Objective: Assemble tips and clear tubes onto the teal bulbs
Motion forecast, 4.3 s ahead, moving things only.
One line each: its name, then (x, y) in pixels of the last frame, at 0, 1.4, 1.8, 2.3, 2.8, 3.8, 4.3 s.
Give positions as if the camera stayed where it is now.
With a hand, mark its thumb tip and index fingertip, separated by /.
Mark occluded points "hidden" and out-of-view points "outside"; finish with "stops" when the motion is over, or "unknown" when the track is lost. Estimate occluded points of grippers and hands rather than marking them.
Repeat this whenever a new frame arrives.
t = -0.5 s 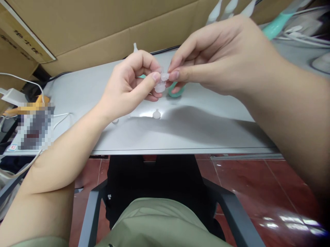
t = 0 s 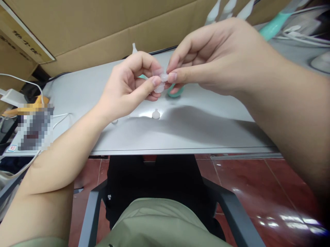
clear plastic tube: (159, 83) (161, 74) (162, 78) (162, 79) (177, 54) (171, 58) (168, 61)
teal bulb: (175, 91) (175, 91) (175, 91) (175, 91) (175, 91) (164, 85) (154, 85)
left hand: (165, 75)/(150, 74) (172, 74)/(155, 78) (157, 77)/(153, 87) (162, 72)/(151, 82) (155, 78)/(149, 77) (159, 86)/(154, 78) (163, 80)/(159, 89)
right hand: (161, 86)/(167, 76) (150, 86)/(161, 79) (157, 85)/(160, 82) (160, 86)/(149, 73) (173, 66)/(161, 58) unknown

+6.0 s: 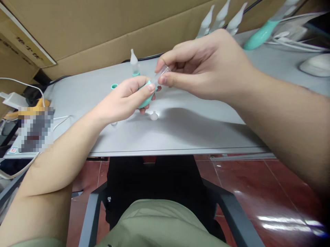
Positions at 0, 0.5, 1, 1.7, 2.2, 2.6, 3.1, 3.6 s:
clear plastic tube: (160, 75) (159, 78) (158, 75) (148, 75) (151, 81) (151, 84) stops
teal bulb: (145, 96) (144, 94) (143, 95) (133, 87) (136, 91) (139, 99) (137, 96) hidden
white nozzle tip: (154, 116) (154, 116) (154, 116) (161, 95) (160, 71) (159, 75) (159, 77) (158, 79)
left hand: (171, 79)/(150, 100) (173, 80)/(146, 100) (160, 76)/(150, 92) (160, 75)/(146, 85) (169, 82)/(151, 91) (167, 85)/(152, 93) (155, 86)/(151, 96) (154, 90)/(147, 98)
right hand: (155, 77)/(153, 80) (153, 83)/(152, 84) (146, 81)/(154, 77) (153, 105)/(155, 98) (148, 77)/(156, 68) (149, 83)/(155, 74) (149, 84)/(155, 76) (151, 84)/(154, 80)

